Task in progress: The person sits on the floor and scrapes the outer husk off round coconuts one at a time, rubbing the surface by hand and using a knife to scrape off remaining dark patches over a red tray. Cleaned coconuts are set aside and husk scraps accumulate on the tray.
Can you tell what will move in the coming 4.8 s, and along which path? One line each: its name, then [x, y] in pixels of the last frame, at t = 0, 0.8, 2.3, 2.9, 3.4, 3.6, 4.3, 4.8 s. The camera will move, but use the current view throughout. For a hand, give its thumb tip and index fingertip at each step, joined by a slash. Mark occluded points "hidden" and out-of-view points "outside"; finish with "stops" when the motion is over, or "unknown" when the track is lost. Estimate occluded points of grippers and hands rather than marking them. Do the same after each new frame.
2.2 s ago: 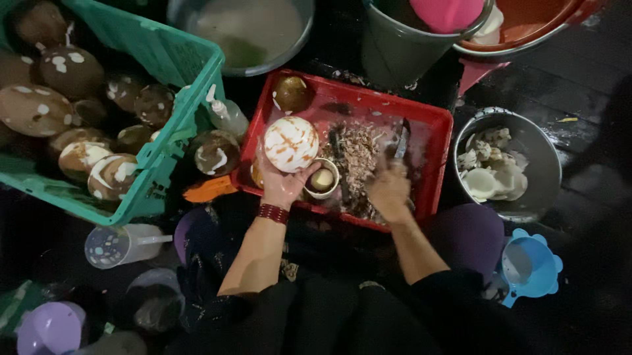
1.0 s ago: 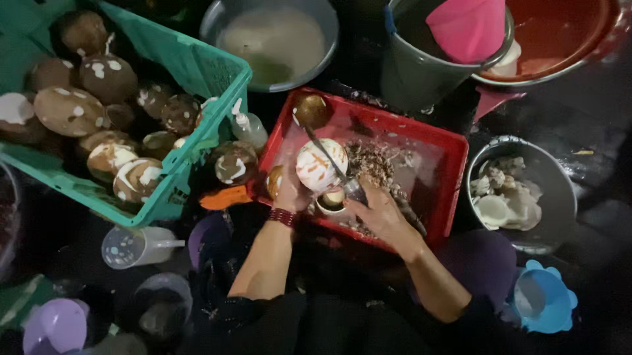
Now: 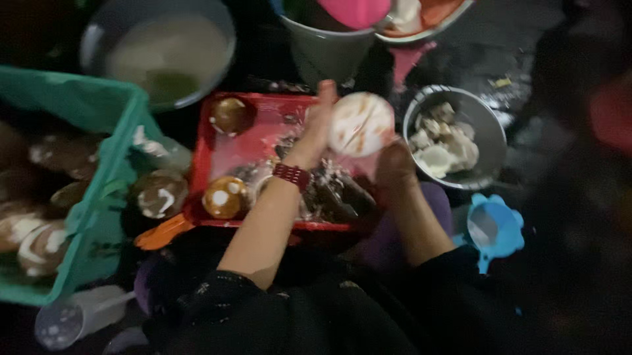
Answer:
peeled white coconut: [360, 124] [537, 224] [285, 160] [248, 149] [265, 152] [258, 147] [274, 158] [276, 164]
large long-bladed knife: [341, 187] [341, 187] hidden [294, 147] [270, 163] [270, 164] hidden hidden
left hand: [328, 88]/[348, 110] [366, 184]/[380, 156] [251, 151]/[289, 140] [209, 146]/[242, 129] [223, 148]/[241, 132] [228, 146]/[243, 134] [250, 147]/[259, 137] [288, 169]/[261, 144]
right hand: [407, 138]/[376, 114] [508, 235]/[545, 209] [339, 162]/[341, 143] [316, 182]/[317, 171] [290, 189]/[291, 174] [286, 187]/[291, 166] [288, 182]/[286, 131] [296, 175]/[282, 132]

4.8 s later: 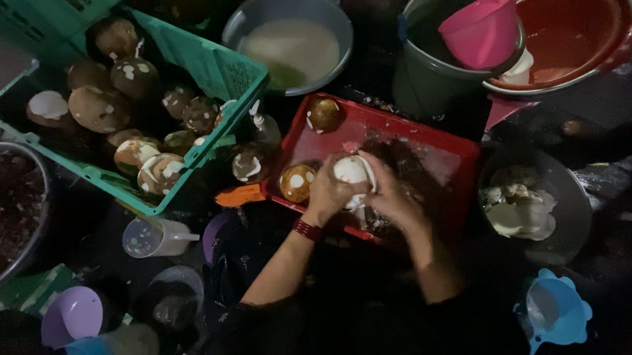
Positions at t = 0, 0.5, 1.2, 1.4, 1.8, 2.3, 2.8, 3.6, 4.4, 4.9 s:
peeled white coconut: [354, 178] [366, 201] [361, 174] [367, 173] [362, 183] [380, 207] [382, 201] [471, 193] [570, 182] [519, 214]
large long-bladed knife: hidden hidden hidden hidden hidden [407, 184] [407, 184] [407, 184] [407, 184] [396, 172]
left hand: [366, 186]/[347, 156] [342, 200]/[347, 190] [312, 171]/[321, 161] [328, 178]/[325, 154] [351, 190]/[344, 160] [339, 203]/[341, 182] [365, 192]/[377, 187] [320, 178]/[315, 168] [305, 171]/[300, 166] [309, 173]/[304, 165]
right hand: [368, 194]/[369, 152] [390, 207]/[365, 180] [400, 175]/[400, 160] [394, 172]/[396, 162] [375, 178]/[384, 155] [391, 208]/[391, 179] [391, 213]/[380, 202] [475, 198]/[467, 193] [564, 176]/[541, 170] [404, 204]/[403, 183]

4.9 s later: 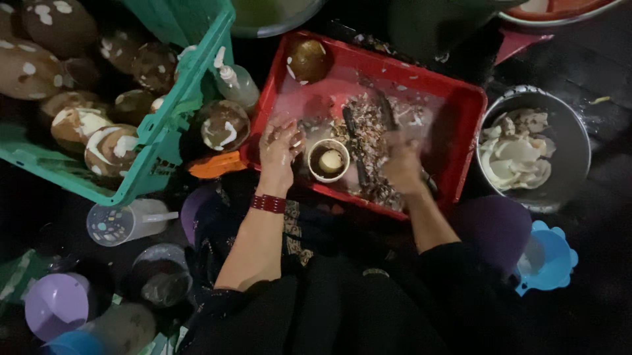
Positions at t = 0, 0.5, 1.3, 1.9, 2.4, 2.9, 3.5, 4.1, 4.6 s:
small brown coconut with white spots: [283, 141] [282, 140] [284, 130] [343, 149] [343, 154] [345, 153] [350, 157] [348, 157] [346, 152]
large long-bladed knife: [391, 123] [400, 114] stops
black peeler: [354, 143] [347, 131] [345, 138] [375, 130] [372, 141] [377, 140] [370, 133] stops
left hand: [293, 129]/[287, 119] [305, 127]/[292, 110] [302, 150]/[277, 113] [356, 170]/[320, 128] [349, 179]/[335, 128] [353, 178]/[339, 134] [355, 183]/[343, 131] [350, 171]/[345, 130] [355, 178]/[336, 129]
right hand: [397, 155]/[396, 133] [364, 150]/[365, 133] [347, 150]/[357, 130] [370, 136]/[359, 125] [368, 137]/[360, 135] [356, 143]/[353, 140] [358, 143]/[356, 133] [355, 147]/[358, 127] [361, 138]/[355, 132]

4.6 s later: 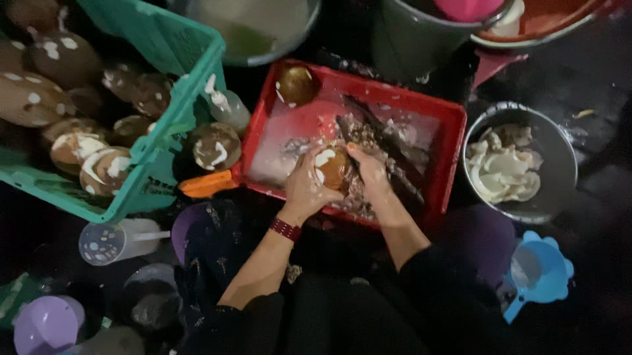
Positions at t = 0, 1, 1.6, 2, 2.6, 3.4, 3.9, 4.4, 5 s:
black peeler: [349, 144] [340, 135] hidden hidden [320, 160] [312, 168] [347, 138] stops
left hand: [343, 192]/[323, 146] [336, 185]/[327, 147] [347, 188]/[324, 143] [344, 192]/[328, 147] [333, 176]/[326, 146] [337, 176]/[324, 145] [335, 182]/[320, 144] [340, 186]/[319, 150] [333, 178]/[330, 140]
right hand: [347, 154]/[342, 149] [338, 156]/[340, 154] [353, 154]/[350, 144] [347, 152]/[344, 147] [344, 161]/[347, 154] [337, 167]/[340, 154] [343, 152]/[342, 152] stops

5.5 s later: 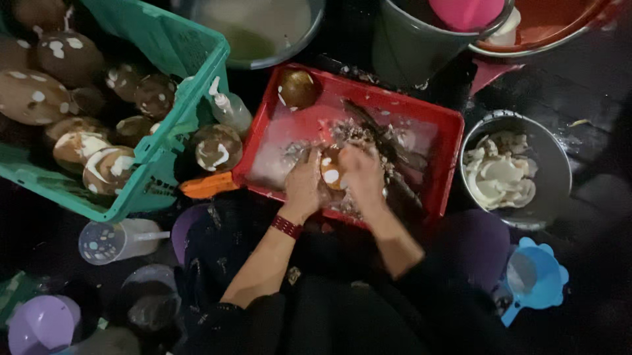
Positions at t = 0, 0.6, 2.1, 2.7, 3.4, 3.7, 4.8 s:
black peeler: [347, 144] [348, 142] hidden [346, 150] [312, 164] [324, 158] [330, 157]
left hand: [333, 182]/[320, 145] [338, 191]/[329, 148] [337, 181]/[322, 147] [341, 193]/[331, 151] [340, 188]/[329, 150] [340, 192]/[330, 151] [337, 194]/[323, 147]
right hand: [342, 159]/[341, 155] [346, 151]/[341, 152] [342, 161]/[340, 156] [341, 158]/[335, 160] [334, 172]/[332, 157] [343, 162]/[343, 156] [341, 161]/[339, 156]

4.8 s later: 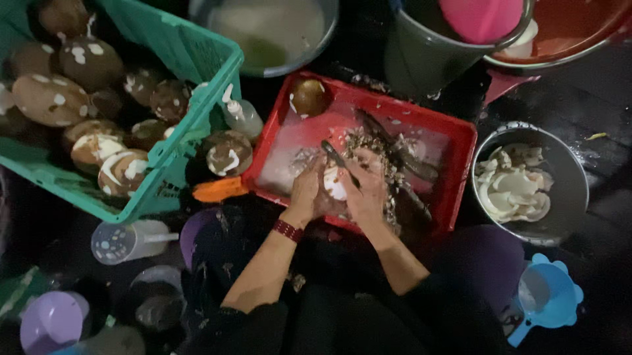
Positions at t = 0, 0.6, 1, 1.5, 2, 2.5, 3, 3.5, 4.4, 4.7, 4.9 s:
black peeler: [340, 163] [360, 171] [467, 166] [358, 148] [356, 149] [359, 156] [360, 153] [351, 151] [346, 148] [345, 147] hidden
left hand: [345, 201]/[333, 153] [344, 199]/[333, 155] [351, 199]/[326, 154] [346, 197]/[329, 152] [348, 195]/[334, 158] [331, 196]/[327, 158] [342, 205]/[324, 148] [347, 201]/[333, 152] [350, 202]/[336, 155] [346, 204]/[336, 160] [342, 193]/[335, 155]
right hand: [351, 168]/[349, 162] [374, 159]/[371, 157] [467, 145]/[457, 144] [355, 166]/[351, 158] [342, 171]/[344, 171] [362, 158]/[357, 154] [363, 159]/[353, 153] [354, 162]/[345, 155] [343, 164]/[341, 157] [346, 162]/[344, 156] [348, 163]/[350, 153]

